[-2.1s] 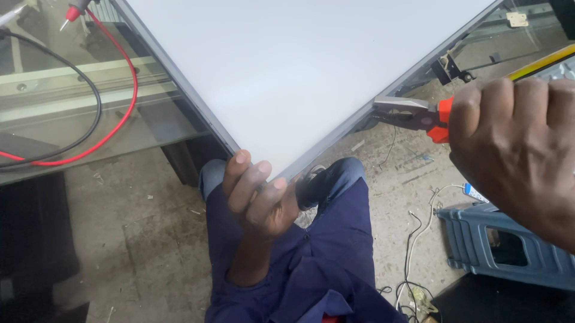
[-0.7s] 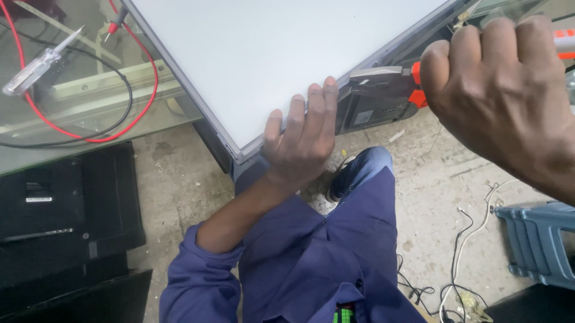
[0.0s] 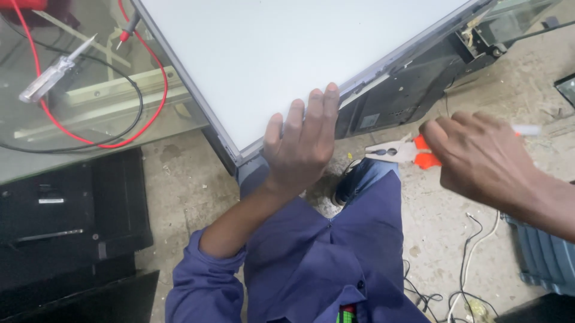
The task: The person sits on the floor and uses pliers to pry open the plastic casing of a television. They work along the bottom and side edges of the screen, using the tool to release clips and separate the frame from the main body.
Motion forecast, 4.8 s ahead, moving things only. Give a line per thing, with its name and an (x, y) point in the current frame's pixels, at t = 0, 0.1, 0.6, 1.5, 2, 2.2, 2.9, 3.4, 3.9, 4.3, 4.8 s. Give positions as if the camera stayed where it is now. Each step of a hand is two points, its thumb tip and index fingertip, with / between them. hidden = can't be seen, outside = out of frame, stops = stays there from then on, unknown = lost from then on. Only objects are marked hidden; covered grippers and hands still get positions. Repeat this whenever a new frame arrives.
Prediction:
pliers with orange and grey handles: (422, 151) (412, 171) (350, 199) (349, 194) stops
television with white screen panel: (292, 56) (291, 52) (325, 43) (334, 31) (328, 26) (320, 28) (316, 51) (305, 53) (298, 56) (295, 59) (295, 62)
left hand: (318, 96)/(331, 88) (331, 101)/(331, 86) (348, 96)/(345, 80) (342, 104)/(331, 91) (304, 125)/(284, 96) (304, 126)/(282, 98) (319, 178)/(316, 168) (290, 135)/(306, 134) (289, 134)/(293, 124) (289, 131)/(296, 124) (290, 131)/(302, 131)
right hand: (464, 148)/(443, 145) (447, 181)/(426, 166) (349, 219)/(341, 202) (342, 210)/(336, 191) (345, 207)/(341, 191) (344, 207)/(339, 191) stops

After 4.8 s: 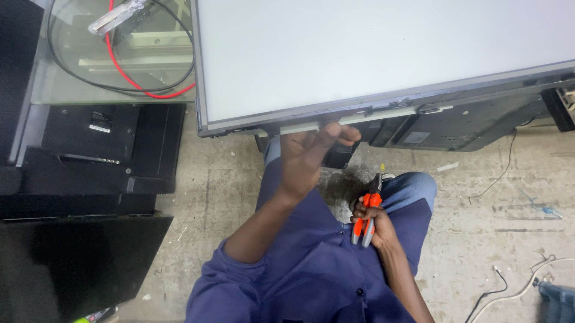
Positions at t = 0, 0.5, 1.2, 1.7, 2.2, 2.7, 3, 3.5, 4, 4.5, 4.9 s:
television with white screen panel: (368, 54) (374, 55) (371, 56) (372, 56) (381, 54) (387, 50) stops
left hand: (337, 129)/(349, 132) (360, 161)/(349, 150) (357, 124)/(349, 106) (356, 120)/(348, 107) (356, 121)/(349, 107) (359, 118)/(350, 105) (364, 116)/(351, 105) (362, 116)/(350, 104) (361, 122)/(349, 109) stops

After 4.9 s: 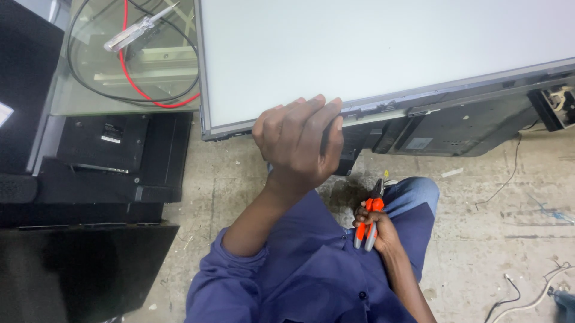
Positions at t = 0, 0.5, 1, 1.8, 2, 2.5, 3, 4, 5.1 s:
pliers with orange and grey handles: (373, 211) (388, 206) (445, 142) (437, 153) (441, 152) (462, 143) (465, 149) (418, 240) (391, 242)
television with white screen panel: (367, 54) (371, 50) (377, 46) (371, 56) (366, 59) (360, 63) (358, 66) (343, 56) (346, 20)
left hand: (346, 122)/(336, 109) (340, 121)/(336, 101) (330, 108)/(332, 99) (331, 107)/(333, 101) (329, 107)/(333, 102) (332, 107)/(338, 103) (338, 104)/(341, 100) (345, 103)/(345, 93) (369, 193)/(382, 184)
right hand: (364, 225)/(362, 203) (378, 217)/(379, 200) (480, 140)/(478, 125) (465, 138)/(478, 179) (493, 163)/(483, 179) (536, 162)/(504, 170) (501, 186)/(505, 172) (414, 265)/(393, 237) (399, 277)/(368, 253)

